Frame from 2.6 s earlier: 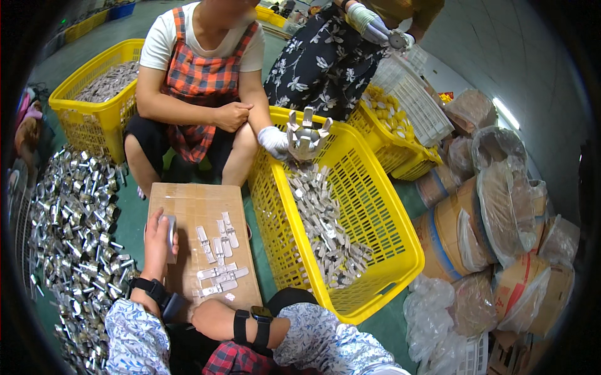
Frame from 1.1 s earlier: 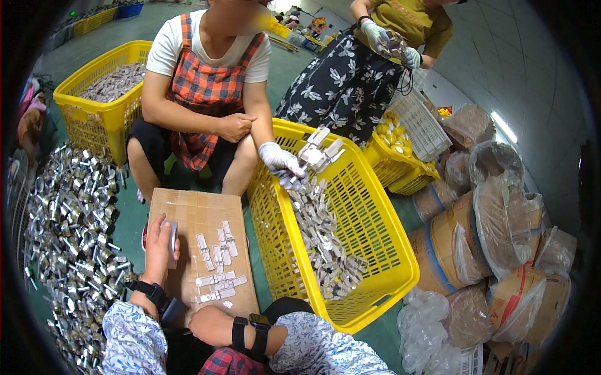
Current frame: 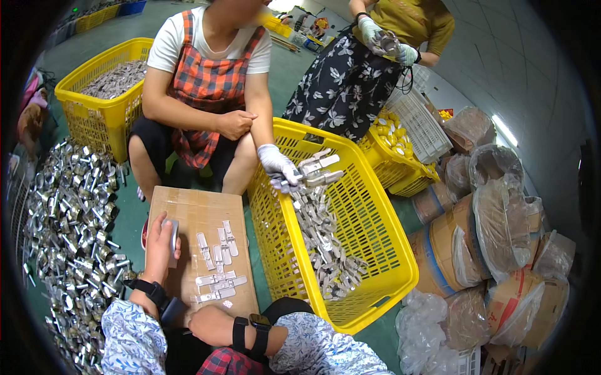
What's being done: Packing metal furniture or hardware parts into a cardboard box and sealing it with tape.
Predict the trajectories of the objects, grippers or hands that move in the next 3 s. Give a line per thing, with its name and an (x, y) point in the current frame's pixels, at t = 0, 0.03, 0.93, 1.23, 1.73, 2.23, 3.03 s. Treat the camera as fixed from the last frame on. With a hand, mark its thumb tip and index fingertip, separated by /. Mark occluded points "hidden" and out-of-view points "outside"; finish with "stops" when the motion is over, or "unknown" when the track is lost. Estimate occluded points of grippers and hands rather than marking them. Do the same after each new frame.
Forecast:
left hand: (170, 221)/(169, 212) (170, 221)/(169, 212) (169, 221)/(169, 212) (170, 221)/(169, 211) (165, 221)/(164, 211) (155, 218)/(154, 208) (154, 218)/(152, 208)

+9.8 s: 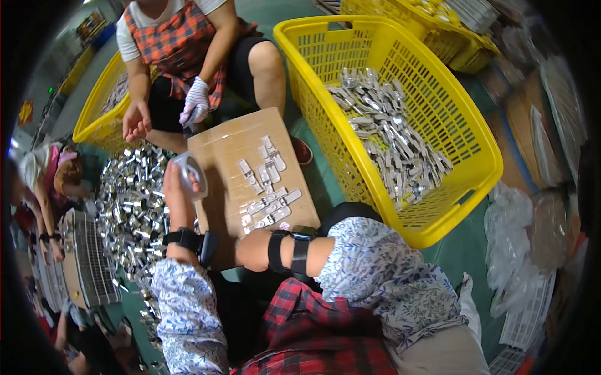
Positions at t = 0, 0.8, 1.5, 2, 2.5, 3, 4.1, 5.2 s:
roll of clear tape: (191, 176) (218, 291) (225, 293) (230, 292) stops
left hand: (173, 164)/(182, 159) (200, 298)/(212, 289) (214, 275)/(213, 264) (216, 278)/(214, 264) unknown

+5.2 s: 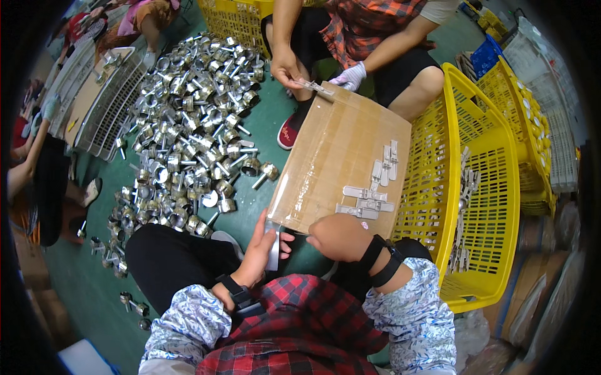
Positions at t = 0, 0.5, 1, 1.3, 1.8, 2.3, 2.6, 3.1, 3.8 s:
left hand: (274, 228)/(267, 208) (275, 229)/(270, 208) (273, 225)/(272, 212) (275, 222)/(280, 215) (275, 226)/(279, 215) (275, 226)/(279, 215) (274, 226)/(276, 215) (272, 226)/(278, 217) (269, 225)/(270, 211)

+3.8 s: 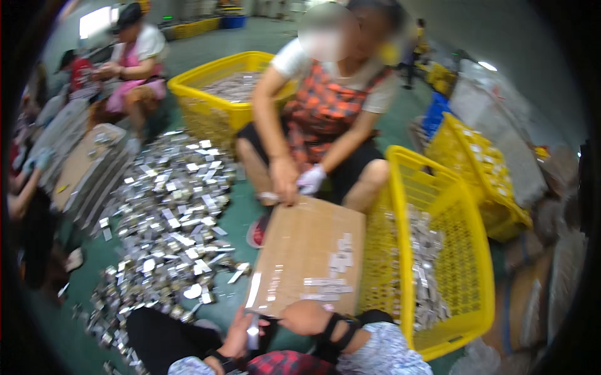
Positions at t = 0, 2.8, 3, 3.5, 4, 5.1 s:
small dark cutting blade: hidden hidden hidden (264, 320) (340, 341) (361, 351)
right hand: (283, 323)/(292, 319) (286, 325)/(295, 321) (284, 325)/(293, 321) (280, 326)/(284, 321) (308, 359)/(290, 371) outside

